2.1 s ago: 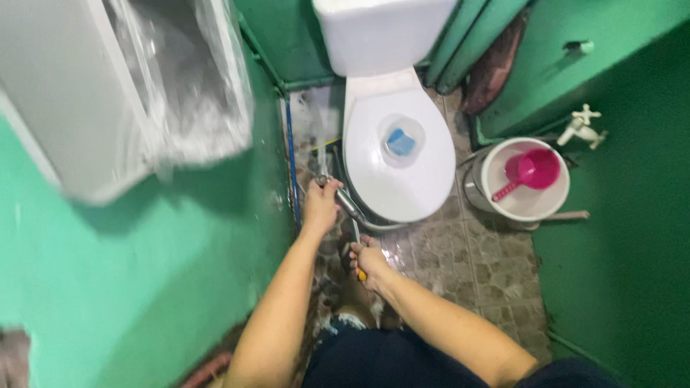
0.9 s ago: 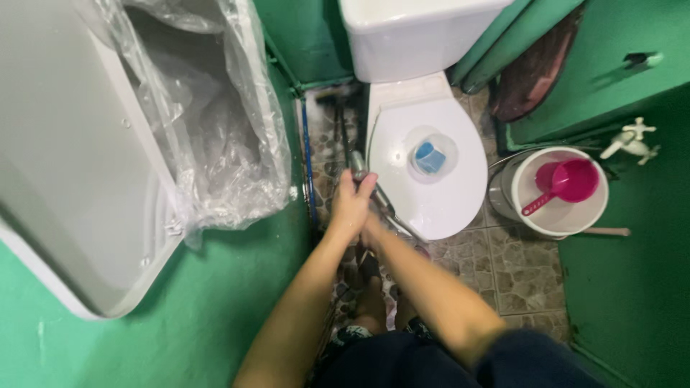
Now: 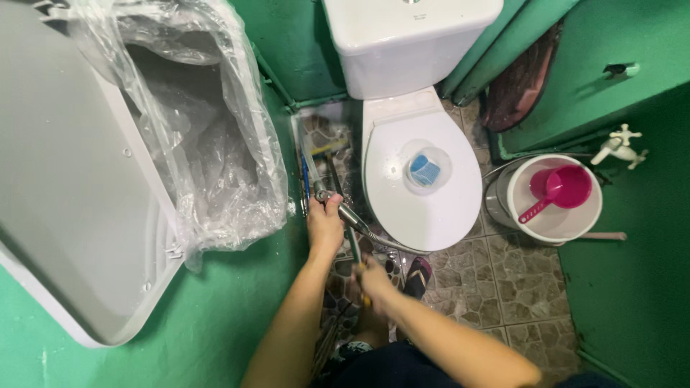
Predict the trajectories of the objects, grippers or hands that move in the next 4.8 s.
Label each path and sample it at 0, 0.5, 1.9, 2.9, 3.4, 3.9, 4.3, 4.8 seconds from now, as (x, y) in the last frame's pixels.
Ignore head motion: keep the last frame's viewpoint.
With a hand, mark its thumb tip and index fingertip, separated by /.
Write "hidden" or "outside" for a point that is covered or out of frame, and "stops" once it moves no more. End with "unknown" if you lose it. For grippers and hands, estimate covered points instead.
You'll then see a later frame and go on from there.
chrome bidet sprayer: (344, 211) (351, 202) (352, 199) (337, 204) (337, 199) (327, 207) (358, 246) (492, 310)
long-handled floor scrub brush: (346, 219) (340, 202) (346, 186) (343, 193) (341, 189) (347, 177) (367, 244) (470, 333)
left hand: (338, 195)/(333, 197) (346, 187)/(343, 190) (353, 186)/(346, 187) (318, 191)/(307, 188) (327, 206)/(317, 193) (308, 201)/(314, 195) (355, 243)/(349, 238) (487, 308)/(477, 292)
right hand: (357, 266)/(355, 259) (341, 259)/(343, 246) (345, 247)/(348, 239) (340, 244)/(347, 232) (336, 234)/(335, 227) (342, 217)/(337, 221) (390, 298)/(392, 299) outside/(515, 373)

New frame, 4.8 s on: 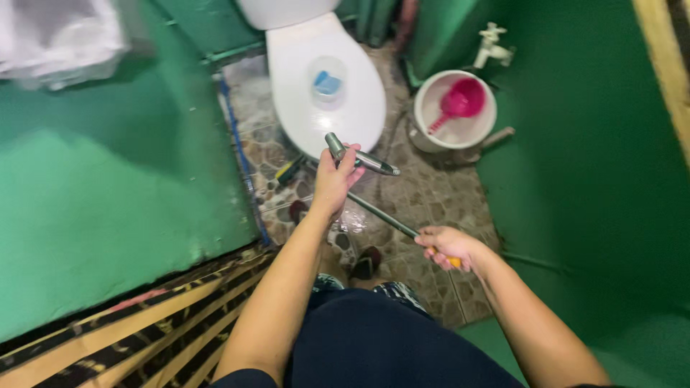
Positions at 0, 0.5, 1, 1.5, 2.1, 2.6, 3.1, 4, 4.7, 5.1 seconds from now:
chrome bidet sprayer: (359, 157) (407, 161) (397, 115) (368, 24) (389, 29) (391, 6) (396, 3) outside outside outside
long-handled floor scrub brush: (370, 207) (439, 207) (407, 144) (379, 61) (388, 50) (390, 46) (393, 50) (403, 45) (373, 30) (367, 24)
left hand: (350, 152)/(347, 147) (405, 153)/(400, 149) (394, 111)/(390, 107) (364, 20)/(360, 21) (381, 13)/(379, 23) outside outside outside outside outside
right hand: (417, 241)/(414, 236) (469, 257)/(467, 259) (423, 180)/(423, 173) (400, 85)/(396, 86) (416, 85)/(415, 90) (413, 78)/(411, 80) (412, 67)/(411, 70) (436, 69)/(429, 76) (396, 60)/(395, 57) (386, 49)/(385, 48)

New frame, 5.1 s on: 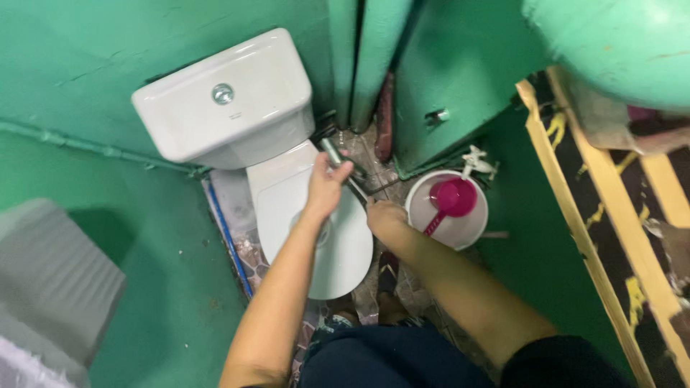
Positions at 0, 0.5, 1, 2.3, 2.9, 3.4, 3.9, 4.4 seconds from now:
chrome bidet sprayer: (343, 162) (309, 127) (307, 124) (345, 167) (344, 132) (336, 130) (334, 127) (328, 128)
long-handled floor scrub brush: (353, 183) (339, 176) (341, 170) (347, 197) (332, 186) (341, 191) (346, 178) (345, 170)
left hand: (350, 163)/(343, 152) (312, 131)/(306, 121) (309, 124)/(304, 114) (336, 155)/(338, 160) (329, 111)/(338, 124) (324, 108)/(329, 122) (323, 107)/(329, 119) (314, 106)/(320, 118)
right hand: (375, 212)/(374, 201) (365, 203)/(366, 200) (364, 202)/(363, 194) (360, 223)/(363, 218) (349, 219)/(350, 209) (364, 231)/(359, 214) (371, 206)/(372, 204) (364, 202)/(365, 196)

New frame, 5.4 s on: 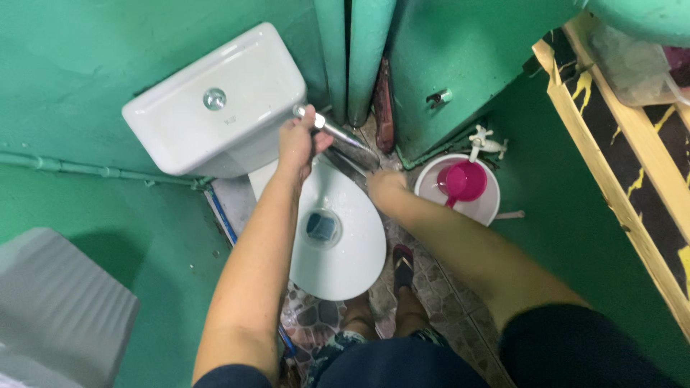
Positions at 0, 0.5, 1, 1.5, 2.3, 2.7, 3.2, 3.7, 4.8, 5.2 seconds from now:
chrome bidet sprayer: (327, 125) (334, 132) (348, 145) (364, 168) (402, 215) (413, 238) (415, 238) (410, 255) (407, 254) (414, 255)
long-handled floor scrub brush: (350, 163) (362, 166) (374, 179) (404, 213) (436, 253) (459, 295) (436, 257) (427, 250) (436, 260) (410, 240)
left hand: (309, 107)/(315, 118) (318, 112)/(324, 124) (332, 125)/(337, 136) (349, 150)/(354, 160) (390, 203)/(390, 210) (401, 227)/(400, 233) (406, 230)/(403, 232) (400, 248)/(400, 247) stops
right hand: (375, 186)/(376, 178) (394, 185)/(391, 179) (404, 204)/(404, 199) (437, 238)/(436, 232) (488, 300)/(480, 290) (503, 332)/(499, 330) (476, 294)/(469, 281) (452, 280)/(445, 268) (479, 303)/(470, 286) (443, 278)/(435, 268)

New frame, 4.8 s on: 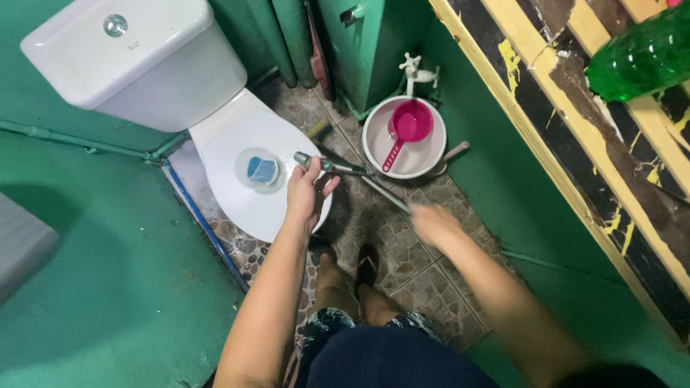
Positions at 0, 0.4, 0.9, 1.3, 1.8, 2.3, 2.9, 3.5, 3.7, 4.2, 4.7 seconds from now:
chrome bidet sprayer: (328, 165) (337, 168) (328, 171) (326, 168) (333, 160) (325, 175) (324, 176) (322, 182) (322, 182) (302, 151) (266, 104)
long-handled floor scrub brush: (373, 184) (352, 173) (384, 196) (370, 182) (369, 169) (369, 191) (392, 202) (393, 210) (378, 200) (358, 173) (317, 121)
left hand: (314, 158)/(321, 161) (321, 160)/(327, 164) (314, 165)/(321, 167) (311, 162)/(320, 165) (317, 152)/(321, 156) (307, 171)/(315, 170) (306, 171)/(318, 170) (304, 177)/(310, 175) (303, 180)/(311, 178) (282, 147)/(292, 146) (246, 98)/(258, 102)
right hand: (416, 219)/(409, 206) (386, 206)/(380, 199) (422, 227)/(413, 220) (407, 217)/(402, 208) (400, 203)/(394, 194) (400, 218)/(397, 219) (430, 233)/(424, 231) (431, 241)/(429, 238) (407, 227)/(415, 236) (400, 207)/(395, 197) (355, 149)/(352, 150)

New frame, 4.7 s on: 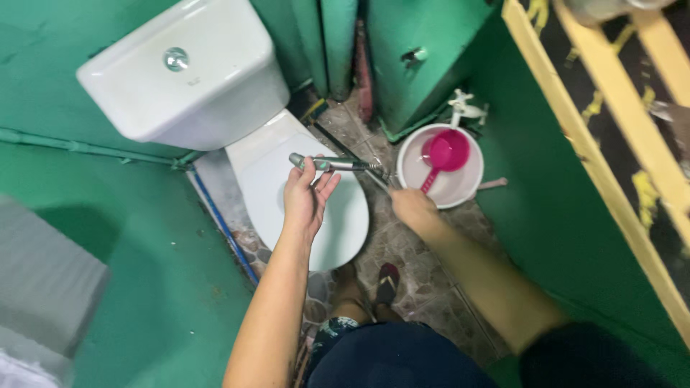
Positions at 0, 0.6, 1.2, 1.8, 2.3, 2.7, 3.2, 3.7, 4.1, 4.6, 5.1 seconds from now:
chrome bidet sprayer: (325, 164) (316, 146) (366, 172) (358, 261) (265, 335) (228, 327) (208, 304) (218, 271) (209, 262) (203, 256) (207, 248)
long-handled floor scrub brush: (360, 163) (349, 145) (399, 195) (418, 269) (377, 308) (311, 308) (277, 281) (237, 216) (261, 256) (257, 241) (245, 212)
left hand: (307, 159)/(315, 159) (296, 140)/(305, 141) (356, 167)/(358, 165) (342, 265)/(346, 253) (237, 347)/(248, 330) (202, 334)/(215, 324) (190, 306)/(200, 296) (202, 271)/(208, 264) (192, 262)/(203, 257) (183, 257)/(193, 249) (183, 251)/(197, 242)
right hand: (398, 196)/(393, 194) (397, 173)/(393, 174) (436, 226)/(433, 218) (464, 277)/(460, 272) (432, 316)/(430, 309) (351, 327)/(355, 322) (309, 307)/(311, 295) (265, 255)/(261, 246) (279, 288)/(280, 269) (277, 275)/(272, 259) (264, 246)/(264, 239)

